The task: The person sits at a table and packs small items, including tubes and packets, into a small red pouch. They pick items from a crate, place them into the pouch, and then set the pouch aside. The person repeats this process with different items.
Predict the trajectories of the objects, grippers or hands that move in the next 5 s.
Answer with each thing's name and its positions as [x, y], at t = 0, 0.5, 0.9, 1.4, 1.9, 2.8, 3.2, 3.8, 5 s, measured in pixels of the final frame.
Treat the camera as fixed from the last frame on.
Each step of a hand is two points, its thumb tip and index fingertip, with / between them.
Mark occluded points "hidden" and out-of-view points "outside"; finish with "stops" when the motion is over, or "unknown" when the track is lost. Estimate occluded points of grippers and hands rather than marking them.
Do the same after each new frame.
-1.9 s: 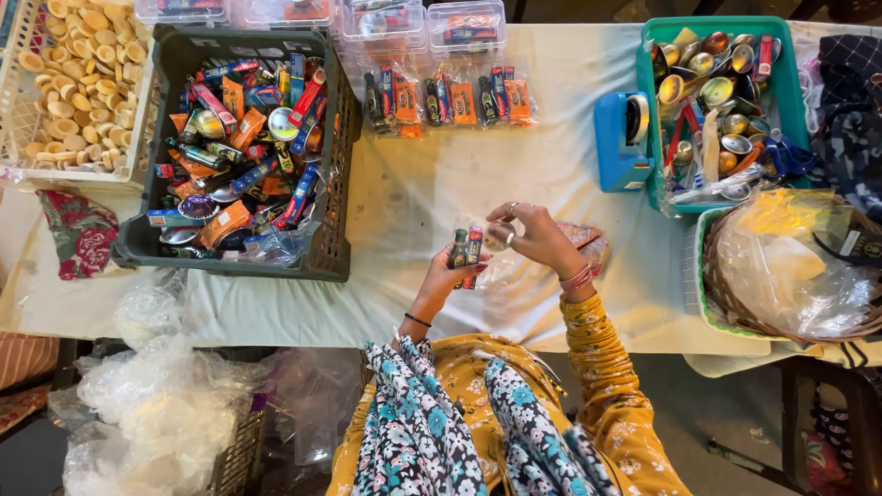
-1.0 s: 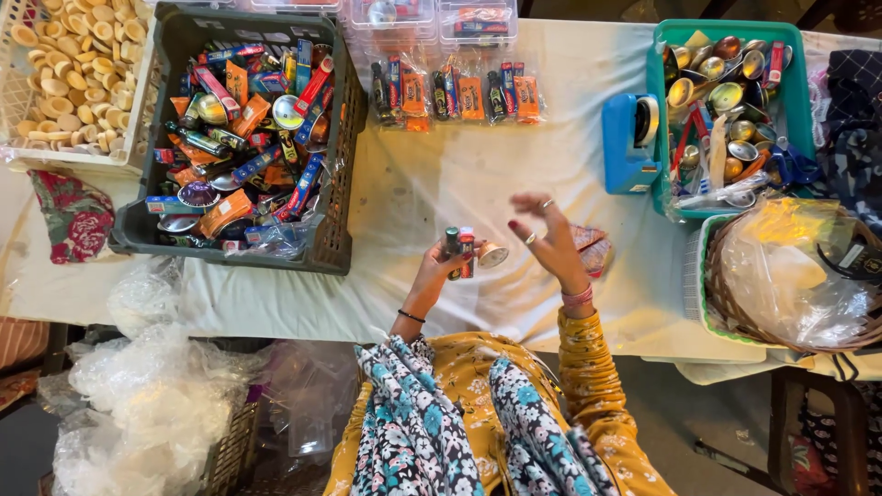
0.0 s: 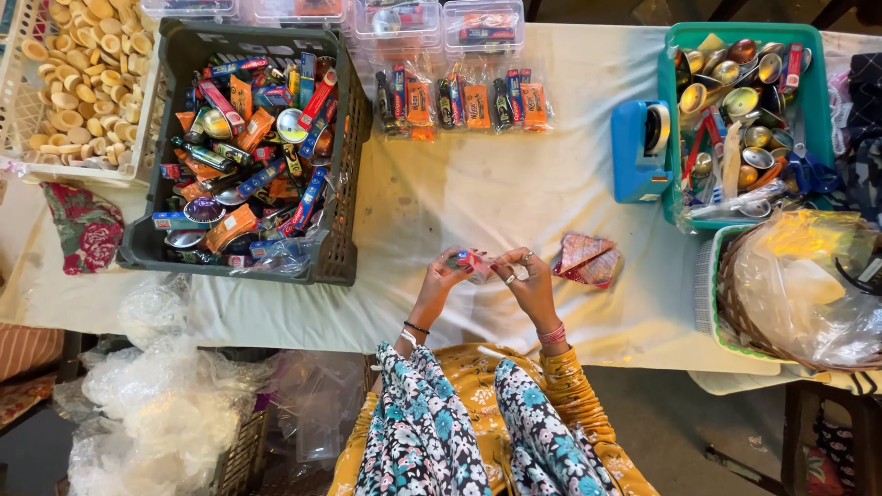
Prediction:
small black bottle and red-blue box bundle: [466, 260] [456, 257] [465, 259] [464, 255] [456, 234] [448, 87] [452, 75] [445, 91] [445, 91]
small round metal cup: [485, 270] [478, 274] [487, 276] [491, 273] [487, 243] [473, 93] [476, 91] [468, 99] [468, 99]
left hand: [469, 269]/[471, 252] [446, 253]/[450, 248] [453, 257]/[457, 250] [475, 286]/[474, 267] [474, 263]/[471, 246] [452, 118]/[438, 100] [456, 109]/[440, 87] [473, 285]/[468, 254] [309, 181]/[307, 143]
right hand: [496, 267]/[502, 263] [491, 268]/[498, 247] [490, 271]/[486, 260] [495, 267]/[492, 257] [496, 261]/[495, 247] [498, 115]/[496, 111] [493, 113]/[494, 111] [510, 276]/[512, 254] [473, 345]/[458, 322]

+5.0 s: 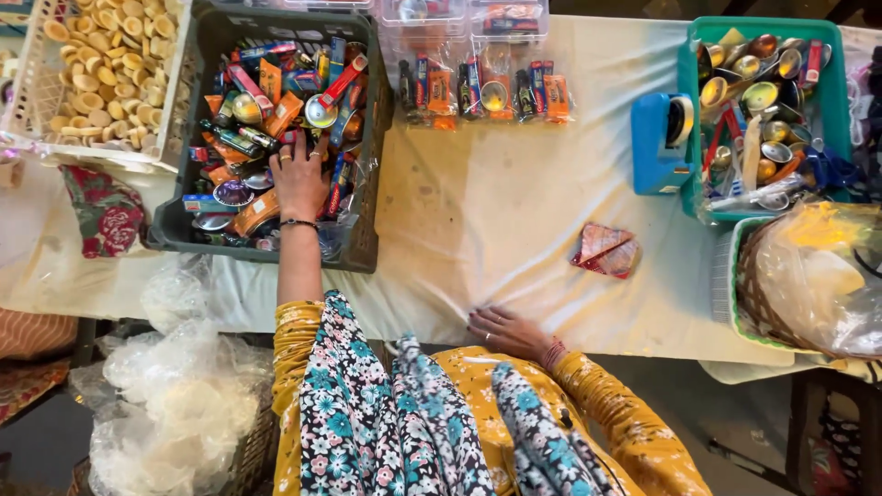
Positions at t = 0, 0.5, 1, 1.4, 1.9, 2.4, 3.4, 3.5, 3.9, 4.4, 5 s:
small black bottle with gold label: [320, 149] [320, 149] [275, 118] [331, 100] [386, 106] [361, 96] [483, 229] stops
slim red and blue box: [343, 80] [343, 80] [343, 80] [347, 79] [354, 85] [344, 80] [491, 207] stops
small orange packet: [284, 116] [284, 116] [284, 116] [284, 116] [284, 116] [284, 116] [284, 116] [284, 116] [284, 116] [301, 124] [434, 139]
left hand: [326, 173]/[325, 136] [322, 174]/[303, 132] [298, 116]/[274, 112] [347, 107]/[331, 91] [384, 111]/[382, 100] [363, 108]/[352, 89] [486, 193]/[477, 180] [437, 146]/[436, 149] [297, 124]/[271, 92] [292, 136]/[279, 120] [430, 145]/[436, 148]
right hand: [487, 339]/[472, 316] [531, 284]/[541, 256] stops

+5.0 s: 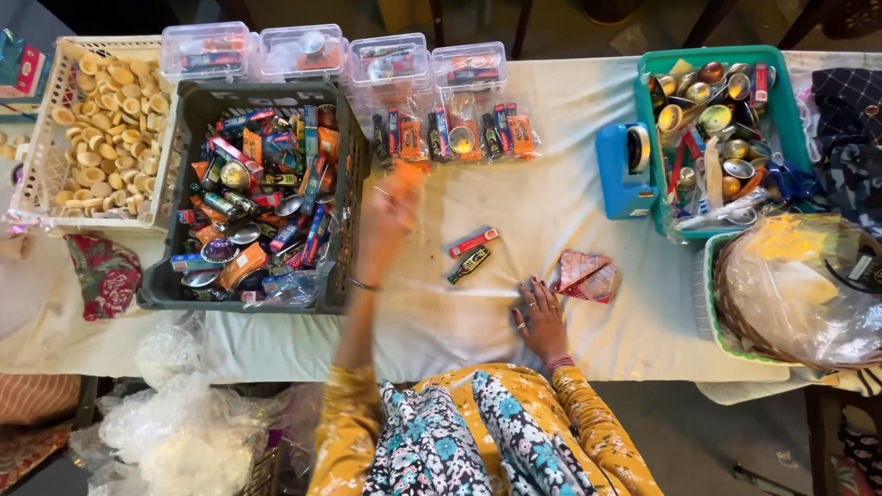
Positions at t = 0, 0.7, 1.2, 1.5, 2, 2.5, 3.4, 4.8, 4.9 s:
red patterned cloth pouch: [584, 276] [584, 276] [584, 276] [584, 276] [571, 269] [582, 276] [575, 260] [566, 212] [571, 210]
small black bottle with gold label: [469, 265] [469, 265] [469, 265] [469, 265] [469, 265] [469, 265] [467, 269] [550, 247] [549, 248]
small orange packet: [405, 183] [498, 279] [532, 268] stops
left hand: [407, 188]/[414, 190] [480, 292]/[476, 277] [477, 314]/[462, 293] [455, 337]/[449, 333] [476, 307]/[468, 291] [468, 271]/[453, 242] [479, 282]/[469, 292] [554, 252]/[542, 251] [552, 252]/[543, 270]
right hand: [515, 310]/[524, 285] [516, 313]/[523, 286] [523, 328]/[525, 299] [541, 328]/[538, 310] [573, 273]/[579, 261] [574, 291]/[578, 270] [585, 262]/[582, 250] [575, 192]/[559, 193] [580, 188]/[568, 198]

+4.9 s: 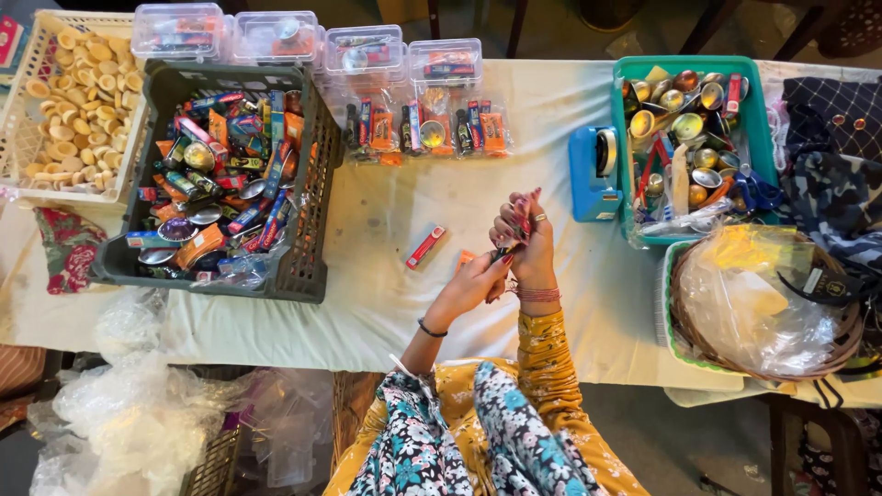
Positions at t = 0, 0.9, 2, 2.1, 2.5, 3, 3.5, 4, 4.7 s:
red patterned cloth pouch: [521, 216] [508, 222] [516, 223] [518, 220] [472, 222] [490, 204] [510, 206] [502, 216] [487, 221]
small black bottle with gold label: [502, 254] [499, 240] [500, 265] [500, 259] [462, 216] [480, 228] [500, 256] [474, 229] [480, 236]
left hand: [505, 258]/[498, 275] [502, 249]/[485, 251] [503, 282]/[492, 302] [499, 277]/[493, 300] [470, 242]/[478, 261] [488, 260]/[485, 258] [505, 274]/[496, 275] [453, 229]/[462, 255] [482, 247]/[463, 206]
right hand: [533, 195]/[520, 204] [536, 192]/[516, 192] [514, 209]/[503, 198] [525, 196]/[512, 198] [491, 221]/[482, 189] [493, 209]/[479, 201] [512, 205]/[500, 207] [502, 206]/[494, 217] [492, 206]/[479, 215]

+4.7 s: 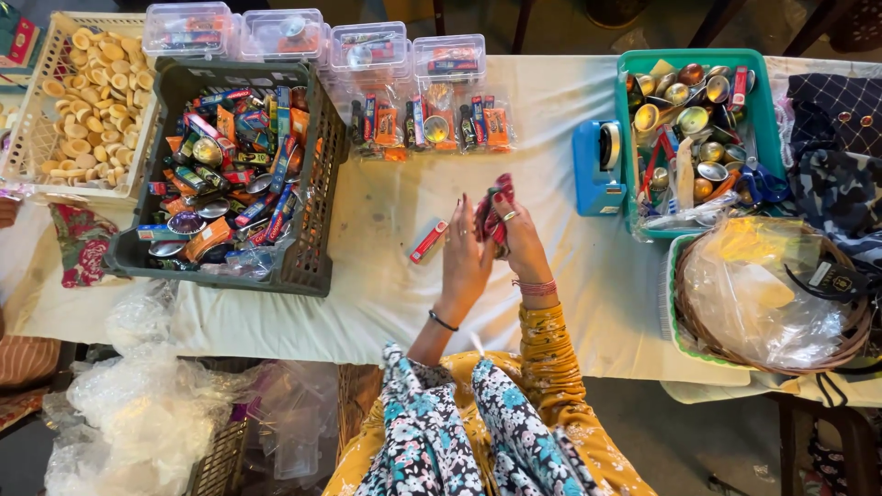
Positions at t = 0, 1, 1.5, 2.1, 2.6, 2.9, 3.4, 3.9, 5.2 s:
red patterned cloth pouch: [495, 211] [543, 220] [514, 212] [489, 203] [472, 207] [449, 231] [501, 196] [460, 242] [476, 221]
small black bottle with gold label: [488, 225] [499, 262] [501, 258] [488, 232] [487, 245] [426, 212] [492, 226] [433, 232] [444, 228]
left hand: [491, 236]/[472, 195] [486, 253]/[479, 287] [487, 258]/[508, 272] [491, 251]/[490, 239] [510, 269]/[460, 224] [482, 253]/[416, 196] [480, 260]/[475, 226] [477, 243]/[413, 188] [481, 247]/[427, 193]
right hand: [500, 196]/[487, 205] [553, 197]/[546, 225] [529, 184]/[515, 194] [498, 193]/[495, 180] [487, 204]/[474, 193] [458, 243]/[453, 246] [514, 190]/[505, 190] [467, 243]/[454, 239] [488, 227]/[485, 202]

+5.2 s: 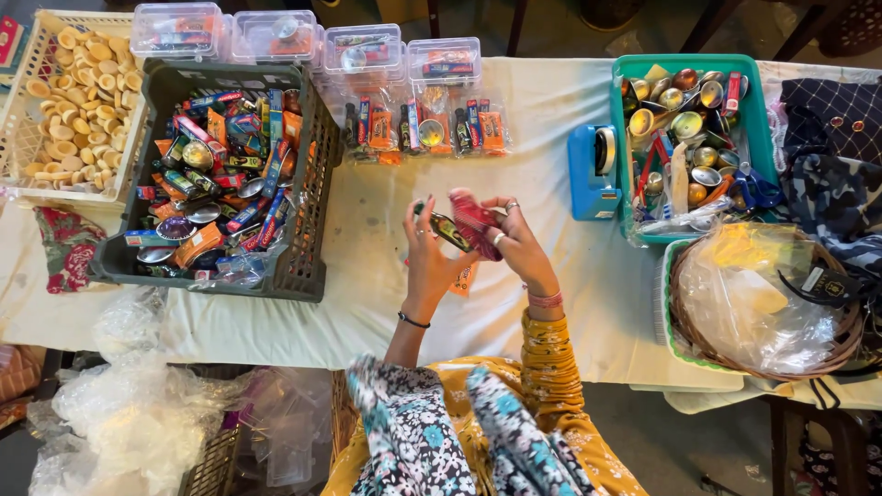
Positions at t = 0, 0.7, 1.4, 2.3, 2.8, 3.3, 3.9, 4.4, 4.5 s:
red patterned cloth pouch: [475, 223] [462, 232] [468, 241] [531, 210] [534, 197] [463, 219] [499, 206] [501, 209] [512, 209]
small black bottle with gold label: [448, 230] [444, 233] [478, 264] [409, 221] [377, 243] stops
slim red and blue box: [421, 253] [421, 253] [421, 253] [421, 253] [436, 232] [476, 189] [495, 235] [506, 234] [507, 238]
left hand: [481, 249]/[427, 195] [484, 255]/[429, 201] [506, 284]/[460, 211] [406, 242]/[407, 239] [432, 266]/[421, 239] [476, 240]/[466, 212] [501, 274]/[486, 242] [490, 270]/[478, 239] [488, 269]/[480, 242]
right hand: [488, 229]/[485, 205] [491, 249]/[466, 227] [470, 235]/[466, 242] [569, 194]/[551, 191] [566, 193]/[547, 188] [475, 215]/[472, 206] [506, 206]/[503, 200] [518, 200]/[503, 204] [529, 200]/[516, 204]

